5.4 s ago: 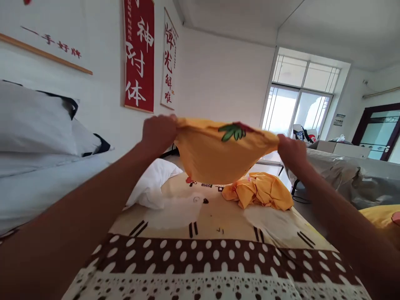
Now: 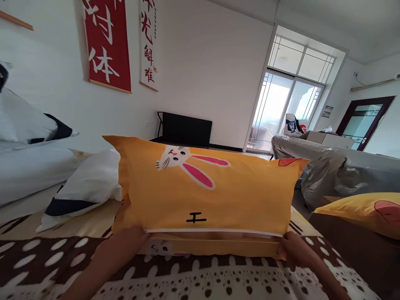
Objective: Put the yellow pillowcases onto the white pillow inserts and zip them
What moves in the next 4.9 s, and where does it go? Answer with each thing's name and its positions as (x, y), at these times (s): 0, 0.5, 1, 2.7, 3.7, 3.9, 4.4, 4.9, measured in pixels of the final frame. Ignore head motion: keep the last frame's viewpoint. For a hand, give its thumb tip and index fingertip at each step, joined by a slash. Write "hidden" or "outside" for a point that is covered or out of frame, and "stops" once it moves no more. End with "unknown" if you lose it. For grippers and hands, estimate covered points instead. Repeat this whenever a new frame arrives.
pillow in yellow rabbit-print pillowcase: (209, 212) (207, 225) (207, 181) (193, 218) (187, 216) stops
left hand: (148, 239)/(148, 241) (149, 192)/(150, 187) (158, 191)/(159, 196) (150, 204)/(143, 212) (241, 209)/(244, 213) (240, 206)/(242, 210) (234, 207)/(239, 207) (240, 211)/(243, 211)
right hand: (275, 241)/(281, 249) (292, 218)/(291, 224) (279, 199)/(278, 205) (252, 205)/(255, 212) (251, 203)/(251, 204) stops

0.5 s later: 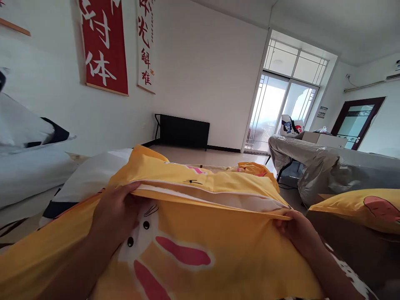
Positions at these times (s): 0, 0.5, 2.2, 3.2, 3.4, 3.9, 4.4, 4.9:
pillow in yellow rabbit-print pillowcase: (203, 221) (204, 180) (190, 215) (185, 213) stops
left hand: (148, 190)/(148, 186) (156, 191)/(157, 195) (148, 203)/(142, 211) (237, 207)/(240, 210) (236, 204)/(238, 207) (230, 205)/(235, 205) (236, 208)/(239, 209) (238, 212)/(242, 209)
right hand: (284, 213)/(283, 219) (272, 196)/(272, 202) (247, 203)/(251, 209) (247, 200)/(246, 202) (246, 204)/(244, 202) (244, 203)/(245, 207) stops

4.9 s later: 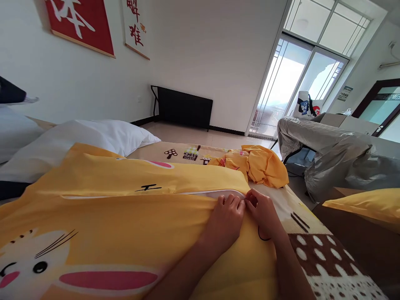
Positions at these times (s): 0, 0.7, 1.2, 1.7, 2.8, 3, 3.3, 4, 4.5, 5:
left hand: (236, 212)/(242, 207) (238, 215)/(244, 209) (240, 205)/(243, 205) (242, 208)/(242, 212) (241, 205)/(240, 210) (240, 205)/(240, 209) (234, 199)/(233, 205) (218, 190)/(218, 196) (208, 190)/(208, 197) (184, 196)/(187, 199)
right hand: (248, 201)/(247, 203) (251, 204)/(250, 210) (246, 203)/(246, 209) (248, 203)/(248, 210) (247, 200)/(248, 207) (244, 201)/(245, 203) (241, 202)/(241, 206) (243, 195)/(239, 201) (244, 195)/(242, 201) (229, 205)/(225, 201)

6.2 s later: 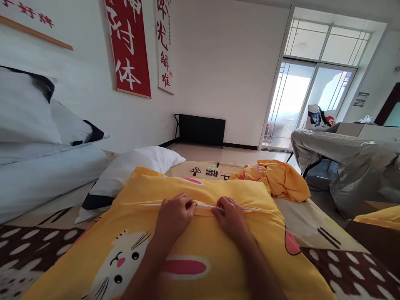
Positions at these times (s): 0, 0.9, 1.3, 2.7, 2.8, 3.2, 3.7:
pillow in yellow rabbit-print pillowcase: (200, 223) (193, 226) (189, 231) (191, 235) (190, 234) (187, 231) (190, 229)
left hand: (193, 202)/(193, 210) (162, 211)/(163, 219) (153, 212)/(151, 220) (135, 219)/(140, 213) (134, 226)/(142, 217) (138, 219)/(145, 215) (139, 218)/(141, 219)
right hand: (215, 208)/(217, 211) (169, 217)/(167, 217) (169, 216)/(166, 220) (153, 229)/(154, 229) (153, 230)/(155, 225) (186, 217)/(177, 216) (250, 210)/(249, 212)

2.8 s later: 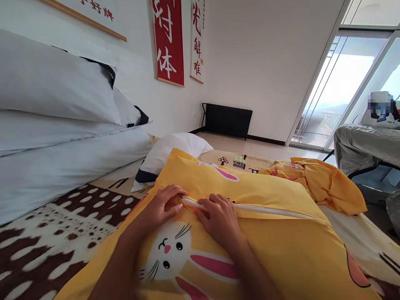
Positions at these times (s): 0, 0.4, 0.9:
left hand: (181, 204)/(186, 197) (184, 199)/(188, 195) (185, 197)/(185, 198)
right hand: (197, 212)/(198, 207) (227, 206)/(218, 202) (297, 212)/(293, 214)

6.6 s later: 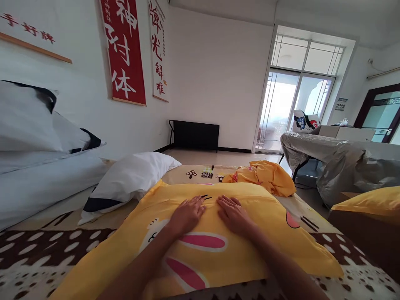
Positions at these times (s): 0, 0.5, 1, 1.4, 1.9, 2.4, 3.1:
left hand: (205, 206)/(205, 199) (172, 209)/(173, 199) (172, 211)/(175, 197) (220, 216)/(223, 203) (219, 217)/(219, 205) (217, 216)/(216, 205) (203, 213)/(202, 203)
right hand: (221, 210)/(216, 200) (259, 208)/(255, 197) (268, 209)/(267, 199) (223, 218)/(217, 207) (224, 215)/(221, 206) (227, 213)/(223, 206) (251, 204)/(249, 205)

